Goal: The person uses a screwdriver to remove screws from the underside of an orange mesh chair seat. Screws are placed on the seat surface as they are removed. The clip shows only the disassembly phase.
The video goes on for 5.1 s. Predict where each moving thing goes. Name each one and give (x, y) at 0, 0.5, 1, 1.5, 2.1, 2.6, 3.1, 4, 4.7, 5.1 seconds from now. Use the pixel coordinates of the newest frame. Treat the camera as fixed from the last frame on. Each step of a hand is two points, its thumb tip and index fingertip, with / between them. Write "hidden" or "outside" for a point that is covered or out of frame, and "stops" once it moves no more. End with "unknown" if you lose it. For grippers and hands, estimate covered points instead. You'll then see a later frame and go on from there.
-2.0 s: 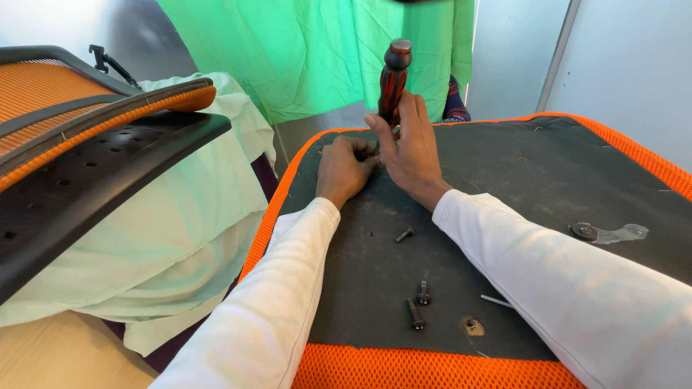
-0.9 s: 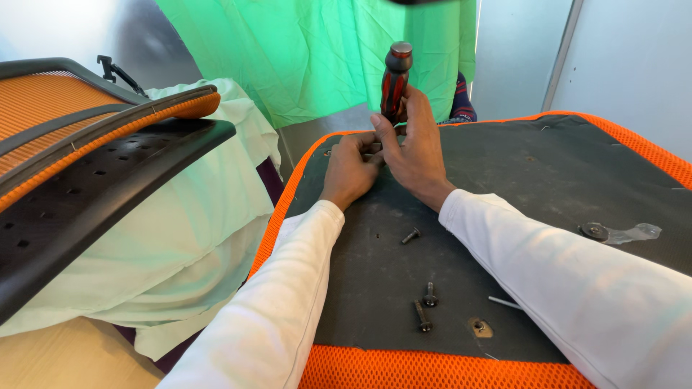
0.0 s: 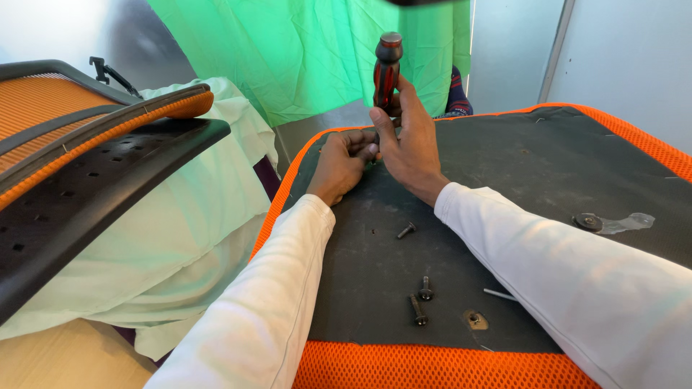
red and black screwdriver: (385, 86) (387, 86) (398, 92) (378, 94) (358, 98) (363, 98) (387, 92) (386, 92) (391, 91) (374, 95)
left hand: (378, 148)/(382, 141) (378, 149)/(379, 141) (380, 152)/(375, 146) (371, 153)/(375, 145) (377, 155)/(381, 144) (375, 152)/(380, 146) (375, 157)/(375, 151) (378, 156)/(368, 151) stops
right hand: (373, 111)/(389, 74) (372, 108)/(390, 68) (368, 110)/(390, 94) (359, 117)/(375, 89) (354, 123)/(363, 87) (358, 122)/(368, 88) (362, 116)/(380, 102) (363, 117)/(381, 101) (367, 115)/(385, 98) (359, 118)/(374, 86)

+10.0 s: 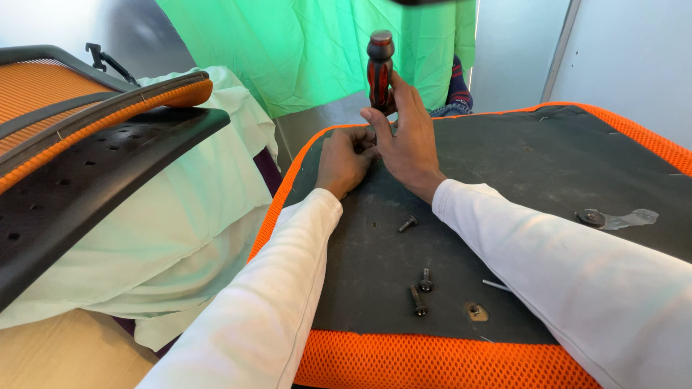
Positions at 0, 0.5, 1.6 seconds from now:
left hand: (380, 149)/(376, 142) (377, 147)/(377, 139) (370, 138)/(373, 124)

